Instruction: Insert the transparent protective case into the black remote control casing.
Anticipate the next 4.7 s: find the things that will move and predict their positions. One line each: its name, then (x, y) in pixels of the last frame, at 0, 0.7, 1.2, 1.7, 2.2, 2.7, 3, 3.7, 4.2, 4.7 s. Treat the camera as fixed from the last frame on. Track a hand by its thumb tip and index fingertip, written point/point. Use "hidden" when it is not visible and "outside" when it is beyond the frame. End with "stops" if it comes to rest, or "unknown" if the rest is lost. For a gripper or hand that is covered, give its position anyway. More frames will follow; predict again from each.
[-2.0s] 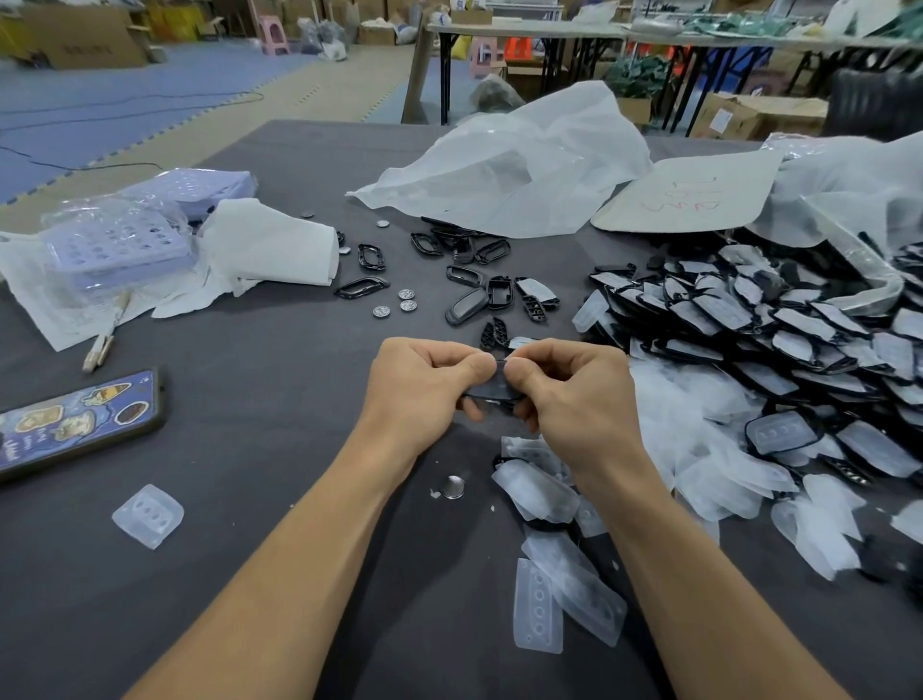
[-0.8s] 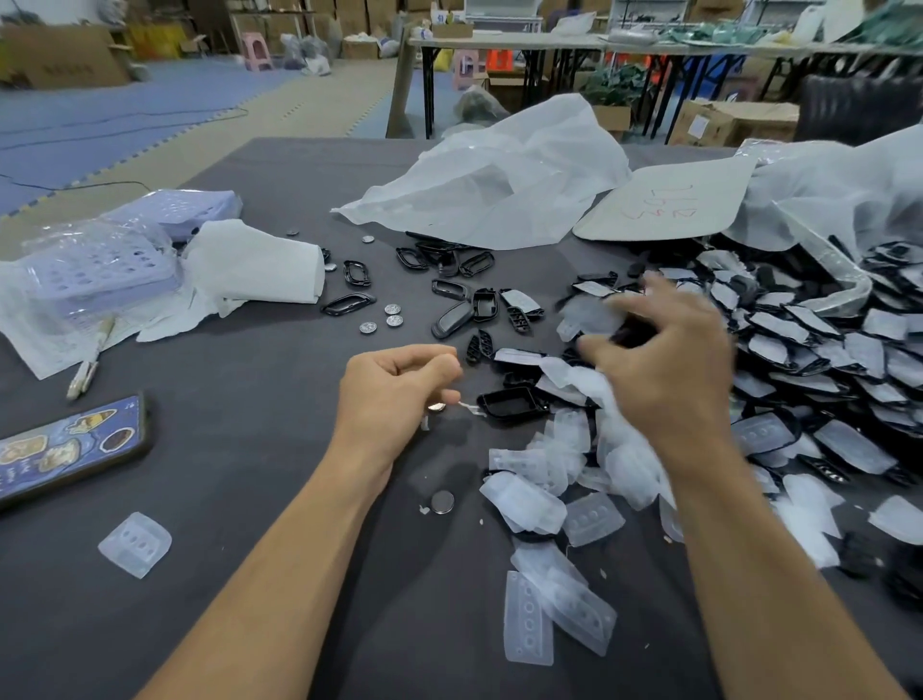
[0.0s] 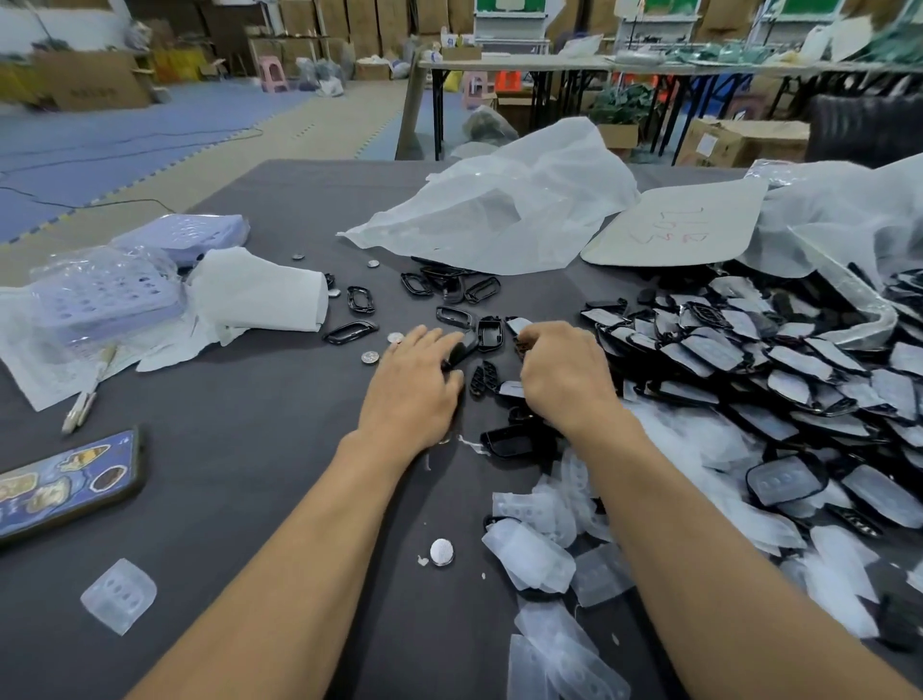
black remote casing frame: (453, 318) (453, 318) (460, 333) (399, 314) (453, 432) (471, 425) (479, 421) (477, 423) (484, 418) (487, 420)
black button insert: hidden hidden hidden (526, 386) (498, 403) (473, 423) (480, 417) (478, 421) (485, 417) (488, 419)
left hand: (458, 370)/(459, 334) (434, 337)/(450, 297) (446, 327)/(452, 326) (374, 317)/(378, 368) (432, 419)/(444, 406) (439, 403)/(468, 387) (459, 451)/(476, 386) (470, 445)/(478, 390) (463, 423)/(472, 398) (470, 416)/(476, 396)
right hand: (542, 366)/(517, 357) (531, 353)/(518, 362) (513, 334)/(512, 347) (533, 401)/(533, 387) (514, 412)/(500, 397) (489, 410)/(467, 401) (497, 401)/(480, 393) (487, 410)/(473, 404) (479, 411)/(486, 401) (490, 422)/(498, 419)

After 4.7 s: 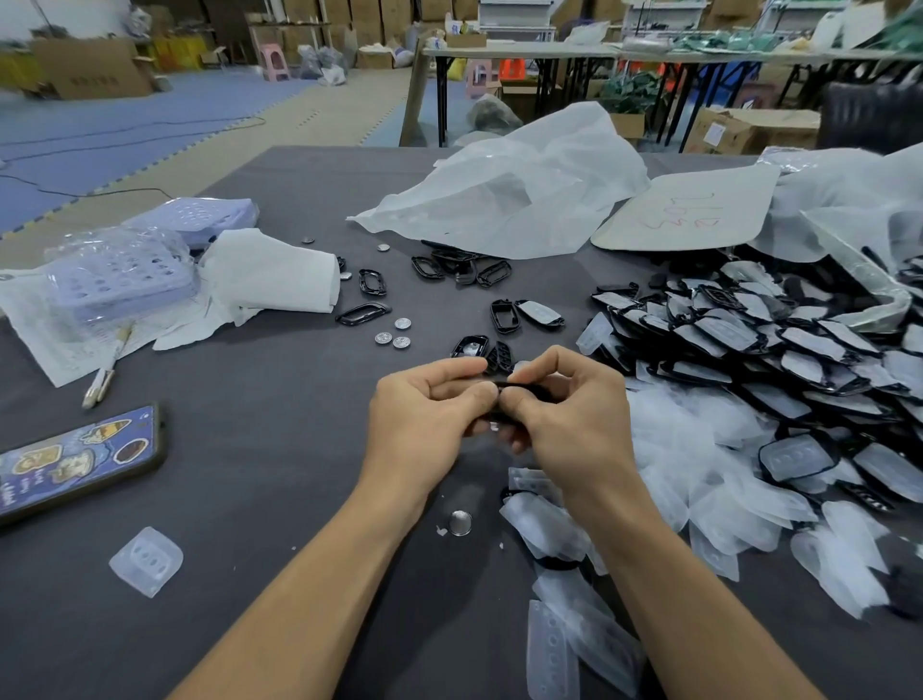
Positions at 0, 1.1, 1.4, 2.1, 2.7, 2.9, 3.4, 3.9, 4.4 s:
black remote casing frame: (505, 395) (474, 368) (470, 371) (495, 394) (511, 402) (510, 402) (511, 393) stops
black button insert: (505, 395) (474, 368) (470, 371) (496, 394) (512, 402) (511, 402) hidden hidden hidden
transparent protective case: hidden hidden hidden (634, 353) (533, 374) (530, 362) (517, 394) stops
left hand: (487, 393)/(492, 373) (458, 380)/(462, 367) (455, 379)/(458, 368) (477, 397)/(486, 383) (498, 409)/(512, 393) (498, 410)/(511, 396) (516, 392)/(520, 382) (514, 430)/(538, 384) (508, 413)/(525, 388)
right hand: (506, 399)/(515, 395) (628, 395)/(621, 401) (652, 377)/(639, 397) (639, 349)/(653, 349) (541, 382)/(557, 376) (542, 367)/(550, 366) (516, 390)/(526, 380) (518, 379)/(530, 381) (511, 390)/(519, 384)

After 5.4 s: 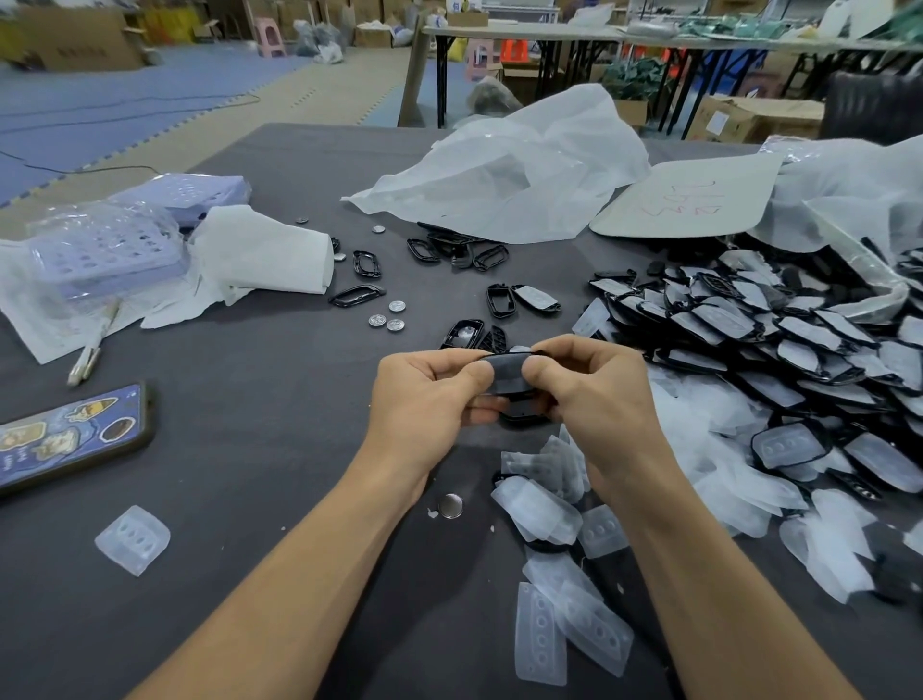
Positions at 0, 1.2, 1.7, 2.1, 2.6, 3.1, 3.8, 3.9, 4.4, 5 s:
black remote casing frame: (511, 374) (504, 376) (634, 302) hidden hidden hidden hidden hidden hidden hidden
transparent protective case: (511, 372) (503, 375) (634, 301) hidden hidden hidden hidden hidden hidden hidden
black remote casing frame: (356, 296) (356, 296) (356, 296) (356, 296) (363, 305) (460, 355) (483, 369) (480, 357) stops
black button insert: (499, 339) (499, 339) (499, 339) (499, 339) (513, 353) (527, 368) (514, 351) (506, 361) (514, 358) (518, 373)
left hand: (485, 370)/(503, 359) (473, 382)/(483, 362) (425, 345)/(443, 338) (377, 316)/(369, 280) (365, 321)/(364, 296) (458, 365)/(477, 352) (477, 358)/(485, 347) (472, 365)/(481, 340) (473, 388)/(484, 336) (480, 374)/(503, 330)
right hand: (524, 360)/(520, 364) (517, 379)/(506, 347) (623, 344)/(676, 283) (524, 342)/(512, 314) (507, 343)/(481, 341) (535, 370)/(537, 351) (525, 338)/(518, 343) (518, 345)/(515, 343) (517, 353)/(524, 356) (517, 372)/(505, 357)

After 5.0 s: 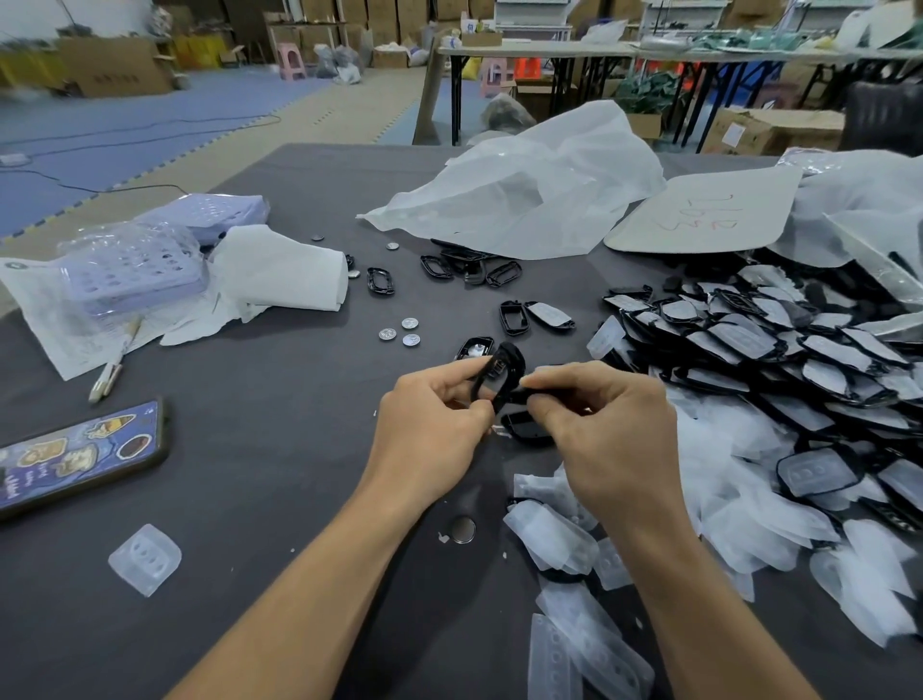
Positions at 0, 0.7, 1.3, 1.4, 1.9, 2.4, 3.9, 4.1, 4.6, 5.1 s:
black remote casing frame: (499, 375) (521, 409) (529, 387) (525, 391) (523, 385) (508, 385) (358, 270) (365, 284) (372, 297) (448, 380)
black button insert: (531, 394) (523, 407) (528, 387) (524, 391) (524, 385) (508, 385) hidden hidden hidden (452, 383)
bunch of black casing frames: (470, 267) (470, 267) (470, 267) (470, 267) (470, 267) (470, 267) (449, 292) (434, 321) (450, 318) (450, 318)
left hand: (493, 394)/(515, 351) (506, 417)/(526, 389) (505, 395)/(515, 379) (499, 393)/(510, 383) (509, 387)/(524, 367) (492, 394)/(508, 384) (369, 295)/(376, 281) (361, 309)/(371, 287) (373, 306)/(383, 294) (449, 384)/(460, 376)
right hand: (530, 393)/(518, 378) (518, 406)/(521, 398) (522, 392)/(545, 403) (522, 392)/(539, 407) (529, 394)/(529, 381) (515, 395)/(506, 399) (423, 298)/(403, 282) (390, 252)/(375, 235) (452, 254)/(425, 259) (629, 399)/(600, 376)

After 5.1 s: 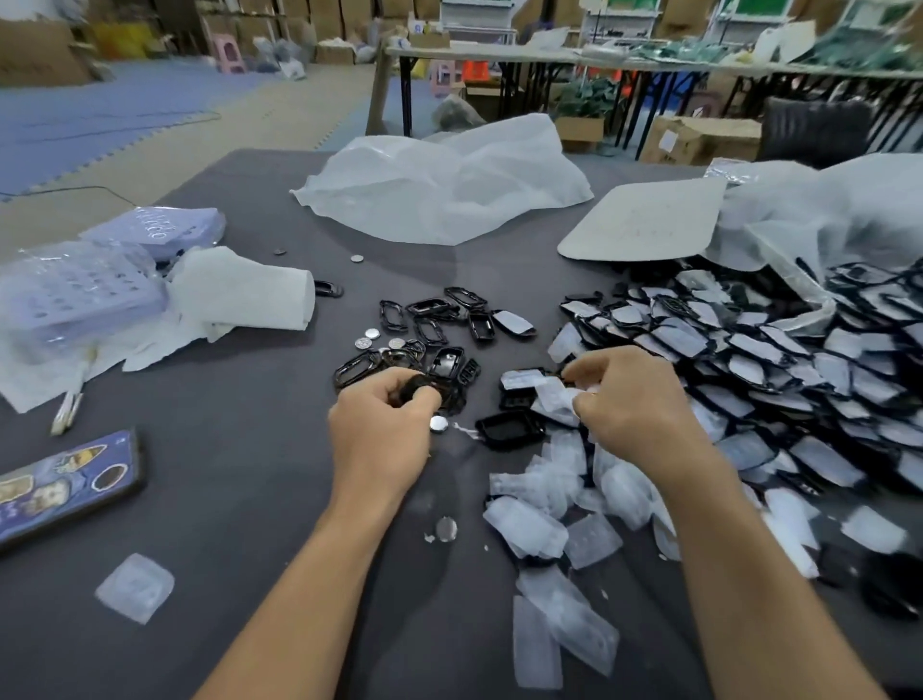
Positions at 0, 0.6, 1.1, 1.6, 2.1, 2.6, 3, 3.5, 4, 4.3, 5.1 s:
black remote casing frame: (428, 394) (454, 396) (481, 396) (498, 397) (505, 402) (508, 404) (505, 404) (507, 405) (508, 389) stops
black button insert: (428, 394) (454, 396) (481, 396) (495, 395) hidden hidden hidden hidden (508, 389) stops
transparent protective case: hidden hidden (567, 375) (526, 403) (513, 416) (511, 417) (508, 411) (508, 407) (504, 387) stops
left hand: (425, 394)/(435, 387) (453, 392)/(464, 384) (479, 402)/(488, 401) (505, 410)/(502, 400) (512, 428)/(516, 416) (496, 427)/(522, 413) (496, 424)/(515, 418) (487, 404)/(505, 412) (490, 417)/(504, 389) (487, 399)/(503, 395) (483, 416)/(511, 392)
right hand: (586, 398)/(561, 378) (575, 408)/(582, 399) (593, 364)/(579, 372) (528, 387)/(518, 386) (508, 398)/(510, 414) (496, 404)/(512, 404) (518, 394)/(505, 394) (507, 384)/(508, 379) (522, 392)/(511, 378) (526, 393)/(509, 377) (522, 388)/(517, 384)

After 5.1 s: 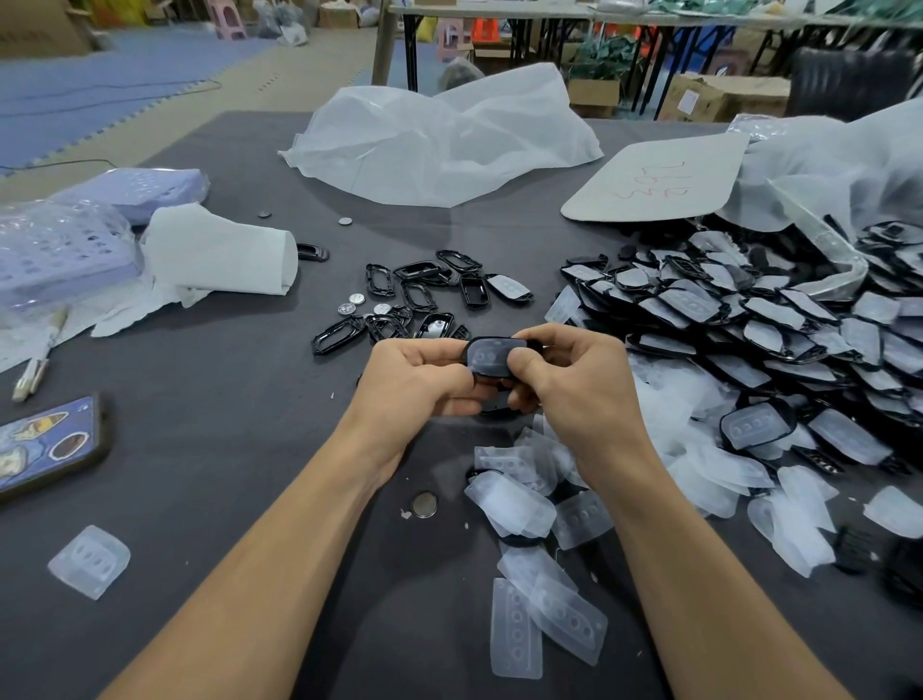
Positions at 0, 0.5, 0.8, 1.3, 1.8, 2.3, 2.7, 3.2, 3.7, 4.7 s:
black remote casing frame: (500, 357) (499, 360) (500, 362) (496, 365) (498, 369) (502, 365) (493, 376) (494, 372) (493, 362) (499, 371)
black button insert: (498, 357) (496, 360) (497, 362) (496, 365) (495, 369) (499, 365) (490, 376) (494, 372) (493, 362) (499, 371)
transparent protective case: (496, 357) (493, 360) (494, 362) (492, 365) (493, 368) (496, 364) (489, 375) (492, 370) (493, 360) (496, 369)
left hand: (470, 386)/(500, 358) (470, 370)/(488, 372) (470, 390)/(503, 368) (469, 378)/(485, 381) (474, 379)/(484, 381) (477, 372)/(492, 376) (476, 376)/(494, 383) (476, 348)/(494, 351) (466, 342)/(492, 342) (477, 371)/(496, 362)
right hand: (513, 356)/(507, 350) (508, 352)/(504, 360) (511, 354)/(506, 364) (518, 355)/(502, 363) (505, 366)/(500, 367) (502, 365)/(502, 363) (492, 363)/(498, 381) (502, 351)/(489, 368) (502, 371)/(491, 347) (506, 355)/(499, 363)

